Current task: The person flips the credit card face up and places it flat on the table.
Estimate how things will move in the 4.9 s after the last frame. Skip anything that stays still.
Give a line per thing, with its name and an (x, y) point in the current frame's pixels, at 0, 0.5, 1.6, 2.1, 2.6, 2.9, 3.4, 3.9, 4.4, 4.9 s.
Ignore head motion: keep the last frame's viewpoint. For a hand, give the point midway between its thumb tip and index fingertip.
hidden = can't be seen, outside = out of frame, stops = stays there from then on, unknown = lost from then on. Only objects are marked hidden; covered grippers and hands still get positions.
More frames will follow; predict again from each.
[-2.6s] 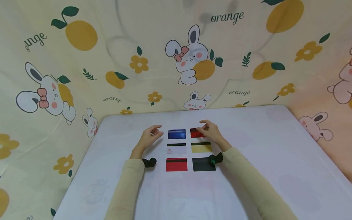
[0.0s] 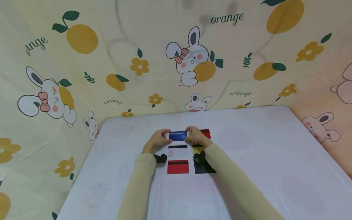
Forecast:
left hand: (175, 136) (175, 136) (174, 135) (174, 135) (174, 136) (175, 136) (178, 135) (181, 134) stops

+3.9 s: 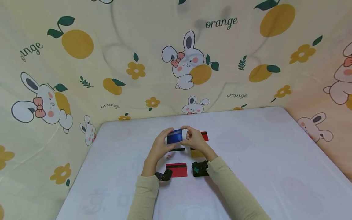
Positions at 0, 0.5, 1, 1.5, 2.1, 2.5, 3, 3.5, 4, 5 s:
left hand: (178, 136) (180, 136) (180, 138) (178, 136) (180, 135) (181, 135) (177, 133) (175, 133) (173, 133) (170, 135)
right hand: (183, 136) (183, 137) (180, 138) (179, 142) (175, 144) (176, 143) (176, 142) (177, 142) (181, 141) (185, 137)

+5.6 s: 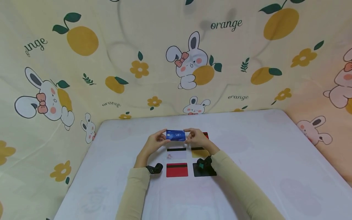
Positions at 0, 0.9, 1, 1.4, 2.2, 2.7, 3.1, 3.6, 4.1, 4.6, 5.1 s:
left hand: (171, 135) (172, 137) (172, 137) (172, 138) (173, 139) (173, 139) (173, 139) (173, 139) (171, 142) (171, 147) (173, 152)
right hand: (187, 136) (186, 137) (187, 137) (186, 138) (186, 138) (187, 138) (187, 138) (187, 138) (187, 140) (188, 147) (187, 152)

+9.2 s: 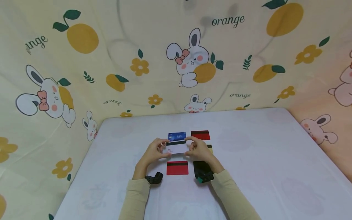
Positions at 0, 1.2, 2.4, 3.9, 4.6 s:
left hand: (174, 148) (179, 147) (183, 147) (182, 145) (182, 144)

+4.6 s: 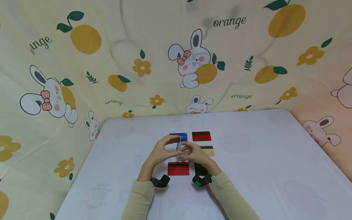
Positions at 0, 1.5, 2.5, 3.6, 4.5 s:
left hand: (183, 145) (180, 141) (176, 141) (174, 145) (173, 148)
right hand: (183, 150) (184, 150) (189, 147) stops

